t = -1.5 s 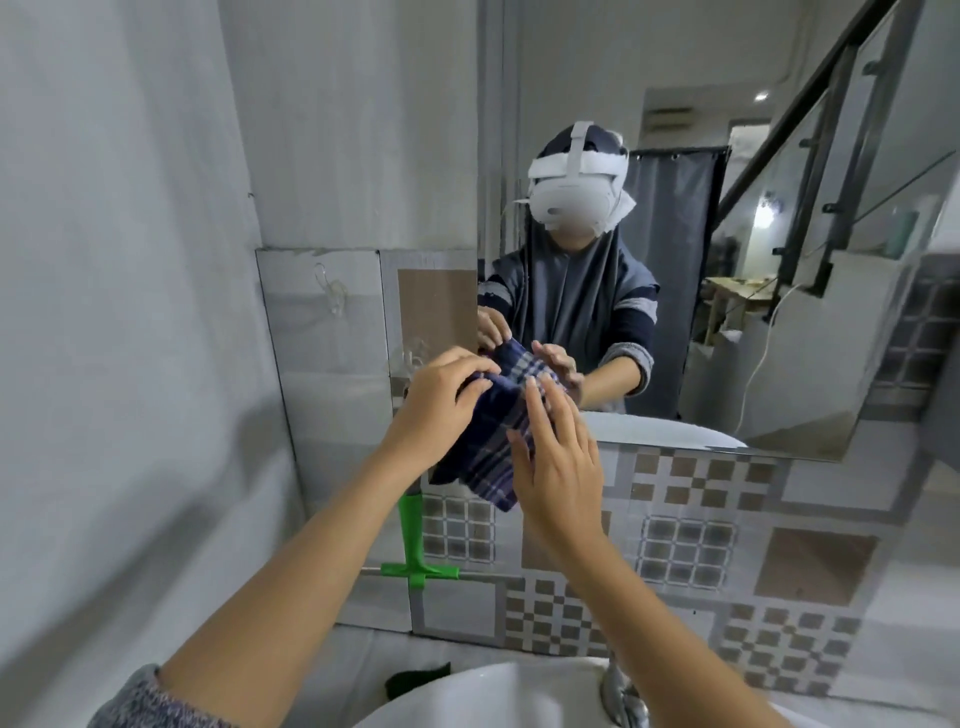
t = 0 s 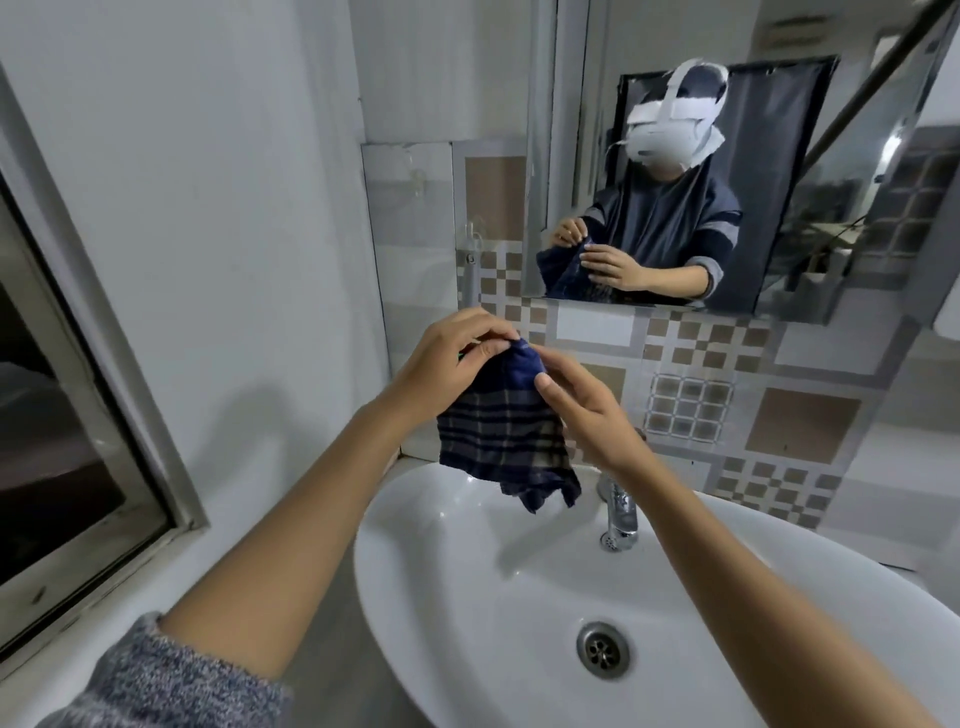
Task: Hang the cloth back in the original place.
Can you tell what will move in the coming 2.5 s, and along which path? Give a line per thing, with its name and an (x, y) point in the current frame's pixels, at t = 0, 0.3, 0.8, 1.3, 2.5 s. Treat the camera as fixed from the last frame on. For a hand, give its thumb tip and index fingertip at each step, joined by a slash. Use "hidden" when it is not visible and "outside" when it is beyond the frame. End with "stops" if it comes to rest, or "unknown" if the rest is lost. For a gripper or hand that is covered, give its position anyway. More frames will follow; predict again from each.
dark blue plaid cloth: (506, 425) (443, 413) (424, 299) (414, 188) (407, 210)
left hand: (499, 339)/(513, 335) (435, 327)/(453, 324) (394, 238)/(403, 237) (378, 129)/(389, 123) (402, 181)/(403, 164)
right hand: (534, 375)/(517, 348) (475, 367)/(460, 352) (437, 250)/(434, 243) (431, 127)/(425, 135) (413, 185)/(422, 164)

